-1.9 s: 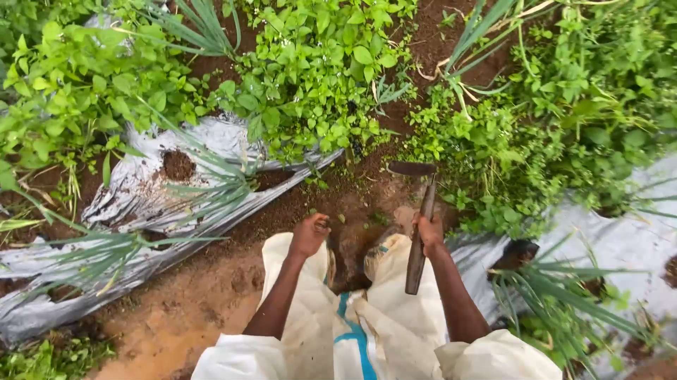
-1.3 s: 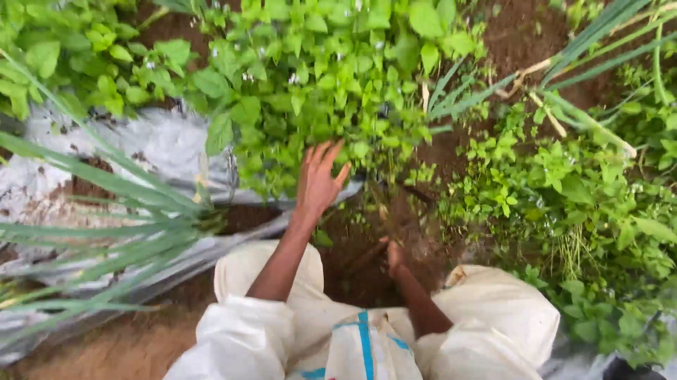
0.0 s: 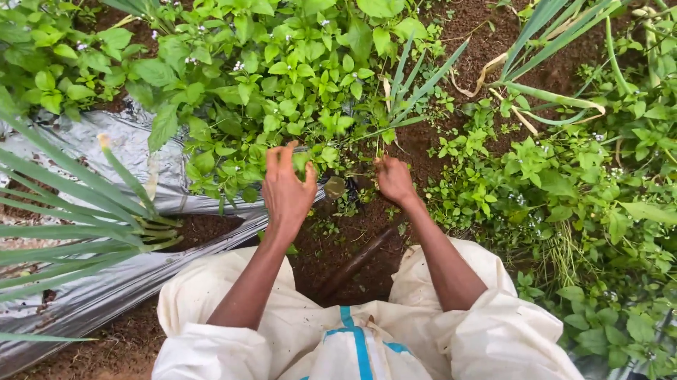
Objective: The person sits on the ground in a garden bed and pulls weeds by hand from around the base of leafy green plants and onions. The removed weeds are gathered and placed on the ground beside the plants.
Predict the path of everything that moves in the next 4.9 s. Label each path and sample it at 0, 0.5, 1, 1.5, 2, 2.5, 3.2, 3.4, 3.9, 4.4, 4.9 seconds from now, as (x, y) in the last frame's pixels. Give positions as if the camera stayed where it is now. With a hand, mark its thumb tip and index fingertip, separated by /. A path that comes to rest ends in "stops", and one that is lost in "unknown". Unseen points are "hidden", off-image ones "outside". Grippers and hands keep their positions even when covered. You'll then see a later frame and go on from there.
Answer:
bunch of small leafy weeds: (379, 151) (380, 148) (390, 138) (414, 135) (368, 189) (327, 216) (276, 221) (269, 224) (233, 205) (299, 209) (314, 220)
left hand: (306, 169)/(298, 144) (360, 227)/(358, 206) (381, 190)/(372, 166) (371, 200)/(367, 183) (330, 215)/(323, 201) (305, 235)/(310, 237) (271, 231)/(283, 224) (269, 231)/(279, 228) (234, 212)/(240, 203) (308, 217)/(292, 203) (301, 198)/(316, 208)
right hand: (378, 172)/(375, 173) (380, 159)/(382, 176) (388, 147)/(388, 166) (409, 145)/(397, 147) (364, 206)/(355, 206) (345, 234)/(350, 241) (297, 227)/(291, 223) (287, 242)/(278, 240) (301, 203)/(296, 198) (306, 194)/(303, 195) (314, 190)/(315, 195)

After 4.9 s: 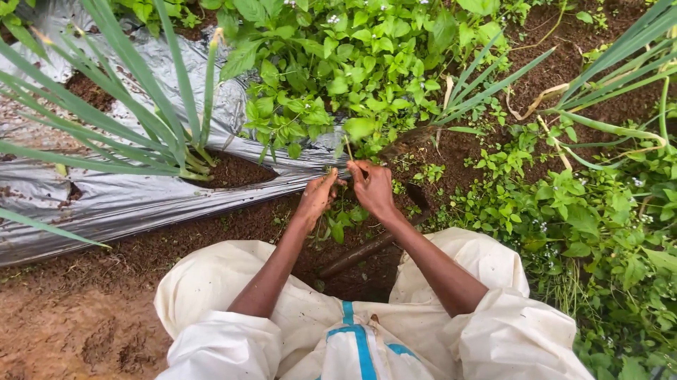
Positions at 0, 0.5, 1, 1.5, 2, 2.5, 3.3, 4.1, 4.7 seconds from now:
bunch of small leafy weeds: (338, 195) (343, 189) (332, 197) (318, 185) (323, 191) (354, 192) (354, 196) (375, 193) (372, 165)
left hand: (333, 170)/(343, 185) (341, 201)/(332, 198) (338, 197)/(338, 197) (332, 180)/(331, 186) (321, 176)/(331, 185) (356, 197)/(350, 188) (357, 199)/(363, 193) (362, 204)/(368, 189) (384, 179)/(367, 177)
right hand: (350, 164)/(348, 170) (356, 180)/(355, 167) (349, 198)/(345, 197) (344, 177)/(337, 172) (339, 208)/(333, 205) (377, 214)/(388, 226) (377, 185)/(372, 205) (412, 202)/(420, 192) (416, 198)/(421, 198)

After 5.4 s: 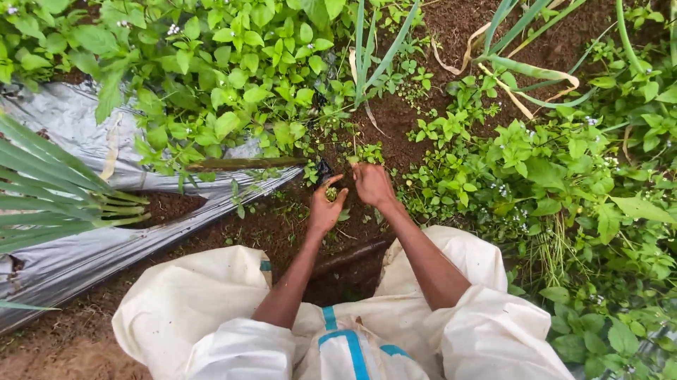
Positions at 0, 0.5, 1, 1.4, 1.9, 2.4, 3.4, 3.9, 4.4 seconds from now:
bunch of small leafy weeds: (329, 192) (327, 184) (317, 176) (327, 181) (324, 180) stops
left hand: (348, 191)/(346, 175) (328, 180)/(333, 167) (324, 178)/(333, 185) (337, 183)/(336, 193) (324, 180)/(325, 165) (333, 179)/(320, 170) (325, 181)/(335, 178) (326, 186)/(334, 182) (328, 187)/(338, 177)
right hand: (358, 170)/(360, 185) (355, 169)/(353, 189) (345, 206)/(352, 217) (347, 195)/(358, 204) (348, 198)/(354, 207) (346, 202)/(352, 213) (363, 175)/(369, 164) (356, 176)/(360, 173) (381, 142)/(377, 154)

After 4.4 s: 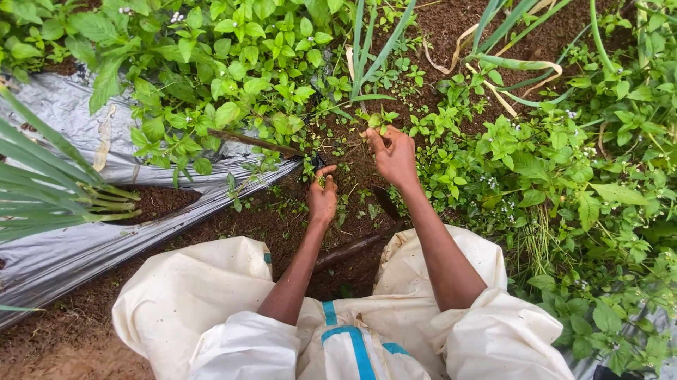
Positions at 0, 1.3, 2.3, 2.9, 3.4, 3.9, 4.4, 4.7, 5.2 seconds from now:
bunch of small leafy weeds: (319, 179) (316, 179) (336, 180) (323, 181) (321, 174) (313, 168) (312, 168) (317, 167) (308, 173)
left hand: (325, 181)/(335, 172) (332, 176)/(331, 171) (344, 193)/(344, 167) (339, 188)/(339, 185) (325, 177)/(325, 174) (320, 176)/(327, 172) (320, 177)/(320, 172) (329, 174)/(322, 160) (322, 184)/(319, 180)
right hand: (379, 135)/(375, 147) (356, 157)/(356, 167) (351, 185)/(345, 178) (338, 174)/(334, 168) (338, 183)/(338, 178) (349, 185)/(345, 178) (349, 175)/(354, 182) (347, 148)/(348, 162) (358, 143)/(354, 153)

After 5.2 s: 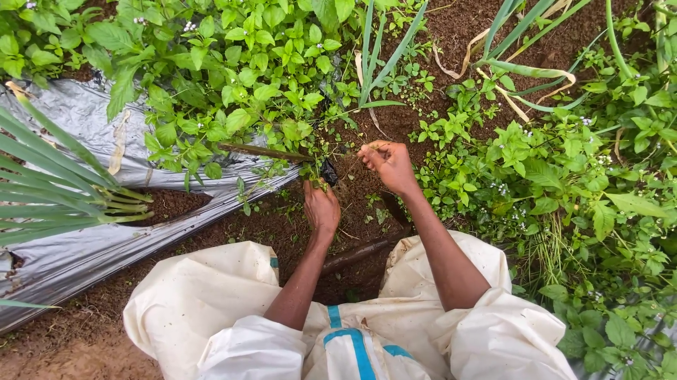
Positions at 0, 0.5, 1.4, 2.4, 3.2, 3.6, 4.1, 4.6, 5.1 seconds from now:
bunch of small leafy weeds: (315, 176) (320, 175) (231, 194) (227, 187) (220, 180) (205, 187) (262, 183) (247, 183) (262, 187)
left hand: (329, 188)/(326, 184) (332, 178)/(339, 178) (248, 201)/(258, 216) (236, 186)/(250, 188) (224, 179)/(240, 182) (218, 193)/(223, 208) (263, 201)/(254, 192) (267, 193)/(255, 208) (278, 196)/(263, 217)
right hand: (364, 148)/(361, 157) (344, 173)/(339, 179) (310, 215)/(305, 212) (296, 219)/(299, 203) (272, 209)/(271, 201) (268, 199)/(269, 193) (280, 190)/(267, 173) (294, 191)/(282, 181) (296, 191)/(290, 184)

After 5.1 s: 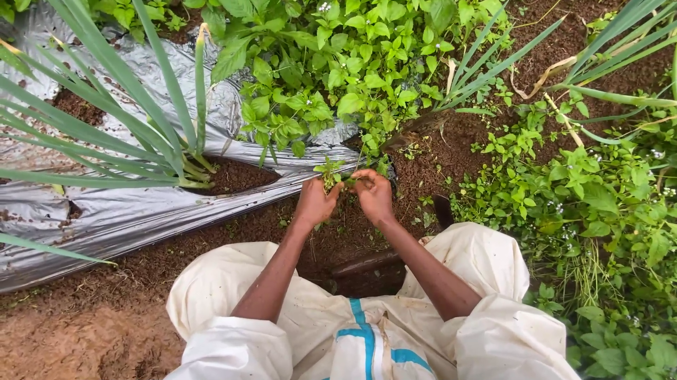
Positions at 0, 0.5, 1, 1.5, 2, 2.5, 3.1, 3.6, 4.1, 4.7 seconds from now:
bunch of small leafy weeds: (329, 174) (342, 184) (302, 181) (292, 172) (301, 172) (291, 161) (284, 161) (266, 165) (279, 161) (291, 154)
left hand: (341, 185)/(326, 203) (354, 202)/(336, 215) (320, 189)/(318, 190) (284, 157)/(272, 172) (298, 146)/(283, 164) (294, 147)/(283, 162) (286, 140)/(270, 163) (262, 153)/(252, 168) (278, 149)/(268, 154) (303, 147)/(305, 158)
right hand: (356, 184)/(351, 176) (365, 170)/(354, 182) (338, 177)/(337, 178) (315, 166)/(313, 161) (327, 118)/(329, 125) (353, 114)/(344, 126) (315, 171)/(315, 178) (307, 129)/(304, 119) (299, 134)/(288, 123) (324, 115)/(321, 128)

